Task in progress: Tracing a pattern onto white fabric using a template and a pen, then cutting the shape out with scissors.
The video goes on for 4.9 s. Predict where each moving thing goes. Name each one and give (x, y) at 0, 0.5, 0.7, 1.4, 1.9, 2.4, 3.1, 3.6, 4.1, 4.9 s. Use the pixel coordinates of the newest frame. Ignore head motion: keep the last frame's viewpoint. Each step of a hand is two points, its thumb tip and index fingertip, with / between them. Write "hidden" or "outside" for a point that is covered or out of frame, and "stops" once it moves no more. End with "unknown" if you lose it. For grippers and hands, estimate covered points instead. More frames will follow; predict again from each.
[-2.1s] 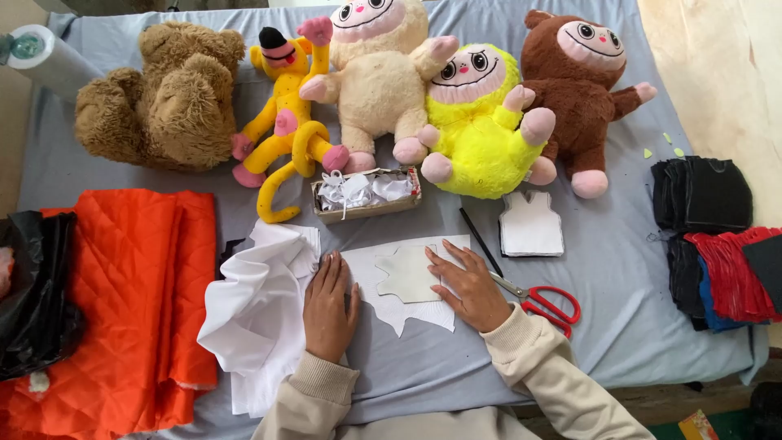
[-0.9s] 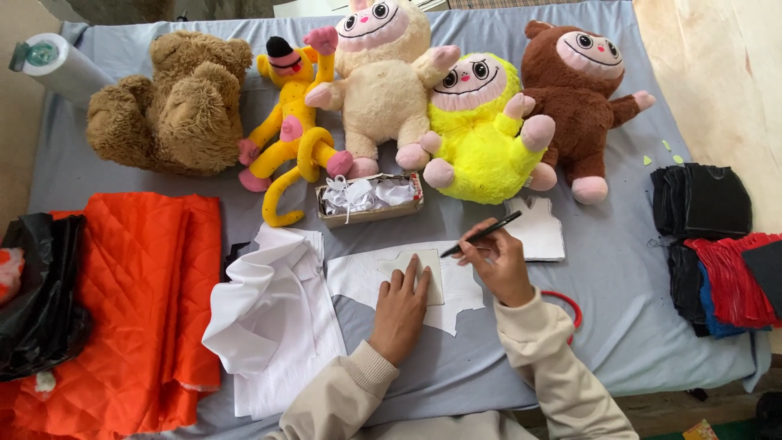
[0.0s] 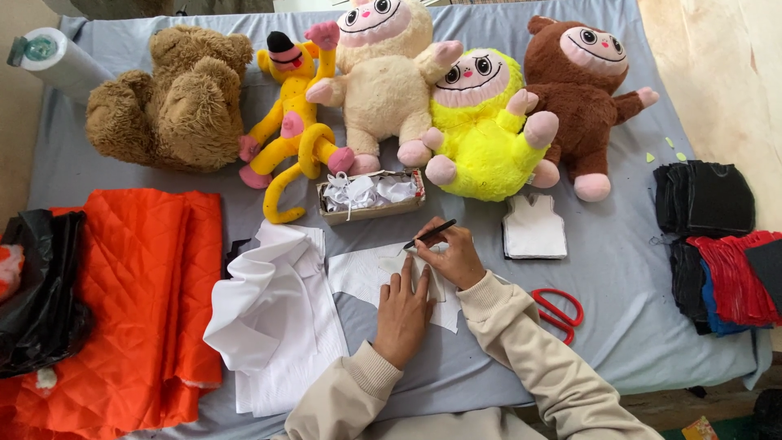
black pen: (430, 233) (430, 233) (431, 233) (436, 231) (440, 229) (436, 231) (451, 231) (460, 230) (464, 234) (465, 257)
left hand: (430, 300)/(427, 270) (431, 299)/(428, 269) (431, 298)/(428, 268) (433, 297)/(426, 264) (432, 295)/(427, 263) (433, 293)/(431, 263) (434, 289)/(433, 259) stops
right hand: (416, 242)/(419, 236) (414, 243)/(419, 236) (415, 243)/(421, 237) (420, 242)/(424, 236) (427, 239)/(431, 234) (420, 241)/(427, 236) (435, 240)/(440, 235) (444, 239)/(450, 234) (446, 243)/(454, 239) (451, 261)/(454, 259)

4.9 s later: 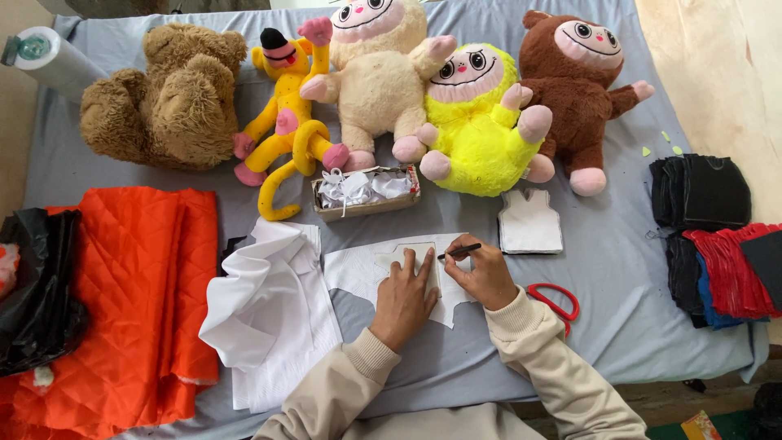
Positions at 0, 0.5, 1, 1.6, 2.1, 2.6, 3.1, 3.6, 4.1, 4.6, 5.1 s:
black pen: (459, 252) (461, 265) (464, 276) (466, 288) (466, 290) (464, 292) (463, 292) (465, 295) (429, 302) (433, 299) (459, 294)
left hand: (435, 289)/(430, 252) (430, 288)/(430, 252) (429, 283)/(431, 255) (420, 283)/(431, 258) (414, 283)/(427, 261) (407, 284)/(426, 260) (406, 284)/(425, 259) (407, 284)/(423, 259) (407, 288)/(422, 257) stops
right hand: (446, 256)/(448, 254) (448, 268)/(450, 266) (450, 280)/(453, 278) (452, 292)/(454, 289) (451, 295)/(454, 293) (451, 296)/(454, 294) (449, 297)/(454, 295) (449, 300)/(454, 296) (416, 306)/(416, 303) (420, 302)/(422, 300) (445, 298)/(448, 296)

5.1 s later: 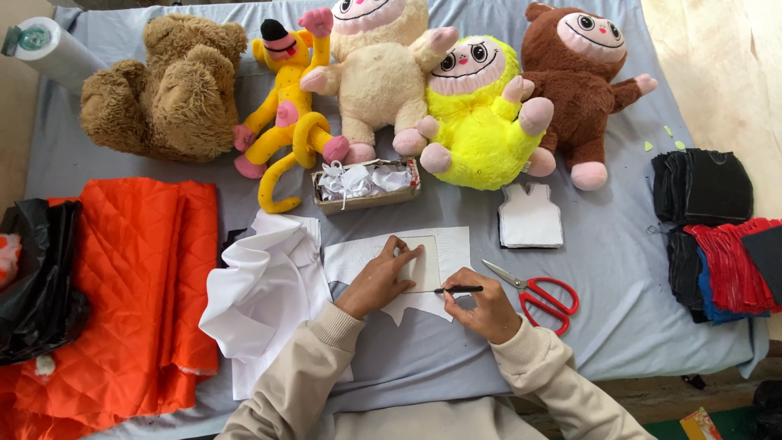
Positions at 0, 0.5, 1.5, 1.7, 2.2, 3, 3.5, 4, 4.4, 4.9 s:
black pen: (458, 288) (473, 285) (399, 272) (395, 274) (394, 276) (404, 275) (403, 274) (405, 266) (401, 269) (394, 263)
left hand: (409, 286)/(421, 253) (408, 284)/(418, 259) (449, 304)/(451, 278) (455, 302)/(456, 276) (455, 304)/(455, 278) stops
right hand: (444, 292)/(447, 291) (455, 289)/(458, 286) (389, 280)/(387, 276) (388, 280)/(386, 278) (385, 283)/(384, 280) (395, 282)/(394, 278) (395, 286)/(396, 281) (396, 285)/(396, 277) (394, 287)/(393, 279) (389, 275)/(388, 270)

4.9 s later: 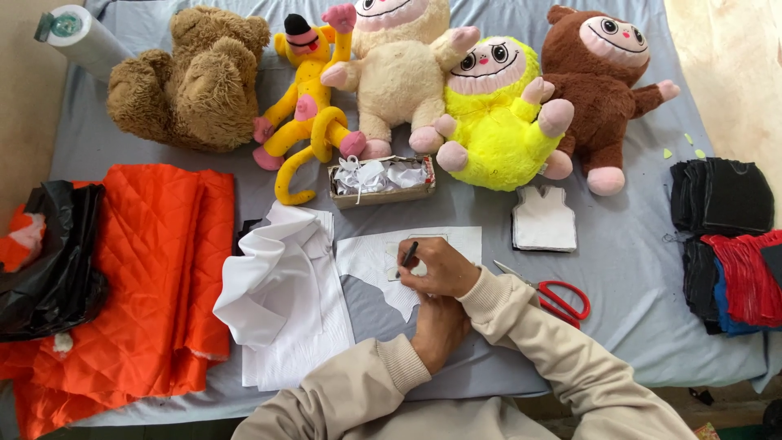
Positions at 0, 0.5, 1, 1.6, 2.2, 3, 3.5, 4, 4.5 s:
black pen: (407, 258) (395, 258) (393, 253) (396, 247) (403, 238) (391, 234) stops
right hand: (401, 269)/(401, 265) (388, 275)/(389, 268) (387, 268)/(390, 262) (391, 261)/(392, 256) (398, 255)/(401, 249) (388, 248)/(390, 244) (384, 241)/(386, 238) stops

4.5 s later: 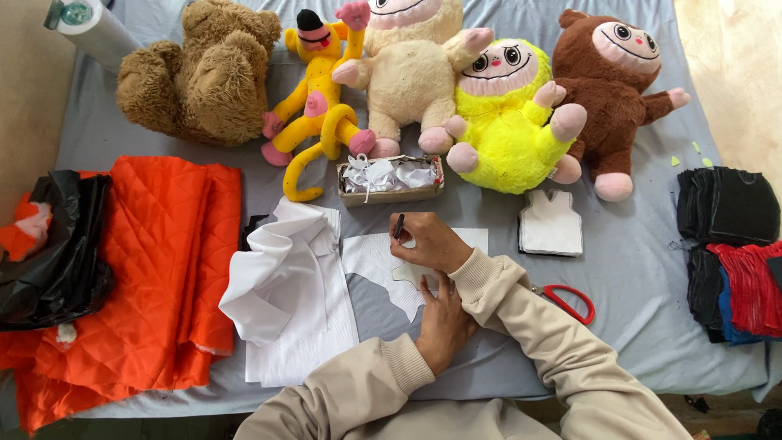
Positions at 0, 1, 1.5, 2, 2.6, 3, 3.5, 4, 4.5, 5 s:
black pen: (398, 229) (407, 217) (409, 217) (416, 211) (415, 212) (419, 209) (427, 204) (439, 207) (500, 244) (506, 238)
vest-shaped card template: (418, 265) (418, 263) (418, 263) (419, 261) (419, 261) (419, 260) (421, 260) (423, 259) (444, 292) (449, 297)
small white fabric piece: (418, 265) (418, 265) (418, 265) (418, 265) (418, 265) (418, 265) (418, 265) (418, 265) (418, 265) (432, 256)
left hand: (478, 315)/(468, 271) (480, 312)/(462, 268) (479, 311)/(464, 267) (482, 314)/(468, 270) (482, 315)/(466, 270) (482, 315)/(466, 270) (484, 315)/(467, 272) (483, 318)/(474, 271) (469, 354)/(469, 314) (407, 249)/(391, 235)
right hand: (394, 241)/(397, 238) (402, 233)/(406, 227) (400, 232)/(404, 227) (409, 229)/(412, 223) (410, 230)/(412, 225) (411, 228)/(414, 221) (419, 222)/(421, 215) (424, 220)/(428, 216) (474, 253)/(509, 267) (535, 299)/(545, 281)

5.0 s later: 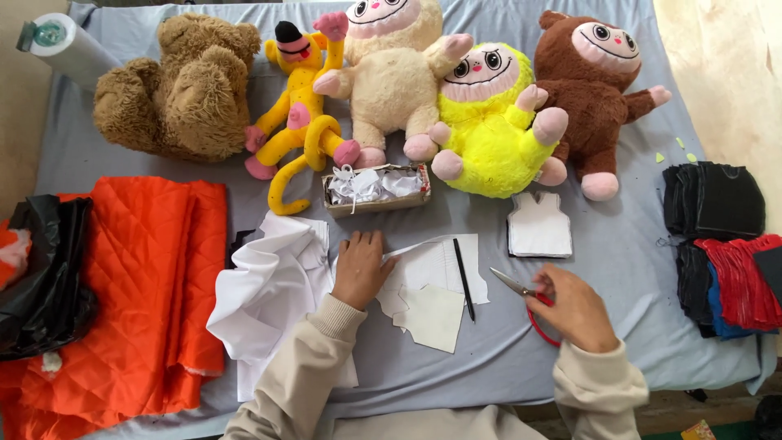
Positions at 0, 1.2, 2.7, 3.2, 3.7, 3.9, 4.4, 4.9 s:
small white fabric piece: (422, 266) (411, 257) (402, 247) stops
red-handled scissors: (533, 299) (493, 303) (466, 321) (468, 316) stops
left hand: (397, 259)/(380, 245) (376, 249)/(399, 229) (421, 274)/(398, 212) (422, 271)/(394, 209) (427, 274)/(399, 211) (433, 278)/(405, 213) (432, 276)/(399, 211) (425, 276)/(401, 211)
right hand: (527, 304)/(536, 285) (478, 320)/(486, 299) (464, 344)/(433, 324) (465, 338)/(446, 331) (468, 345)/(441, 327) (471, 342)/(439, 323) (470, 343)/(438, 327) (452, 332)/(445, 330)

